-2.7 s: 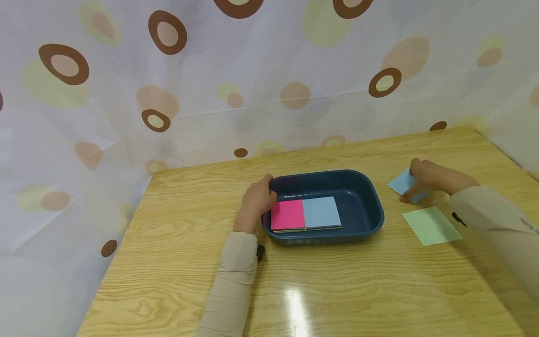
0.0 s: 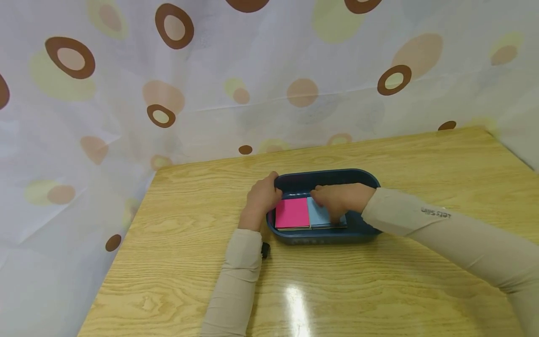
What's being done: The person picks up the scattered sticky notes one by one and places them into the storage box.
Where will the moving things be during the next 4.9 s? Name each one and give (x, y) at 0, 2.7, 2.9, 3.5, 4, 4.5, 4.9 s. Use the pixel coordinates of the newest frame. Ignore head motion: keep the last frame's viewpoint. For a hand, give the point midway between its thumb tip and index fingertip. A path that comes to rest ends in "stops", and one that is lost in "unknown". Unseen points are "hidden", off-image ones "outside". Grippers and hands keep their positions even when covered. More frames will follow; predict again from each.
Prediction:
light green sticky note pad: hidden (430, 221) (430, 220) (431, 223) (405, 178) (332, 205) (326, 210)
right hand: (328, 211) (428, 213) (429, 214) (426, 220) (400, 184) (334, 209) (331, 213)

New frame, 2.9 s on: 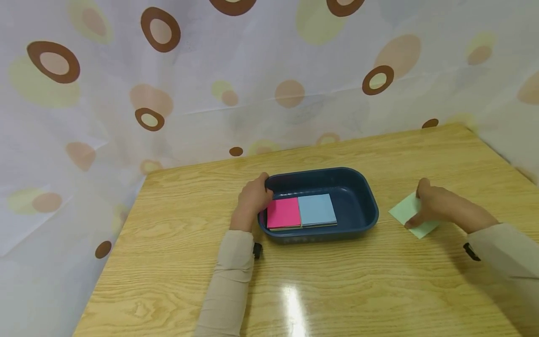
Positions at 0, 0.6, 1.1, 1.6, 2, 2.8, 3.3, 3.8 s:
light green sticky note pad: (415, 214) (416, 217) (389, 174) (321, 203) (316, 208) stops
right hand: (414, 209) (411, 215) (385, 181) (323, 207) (320, 211) (317, 211) (330, 186) unknown

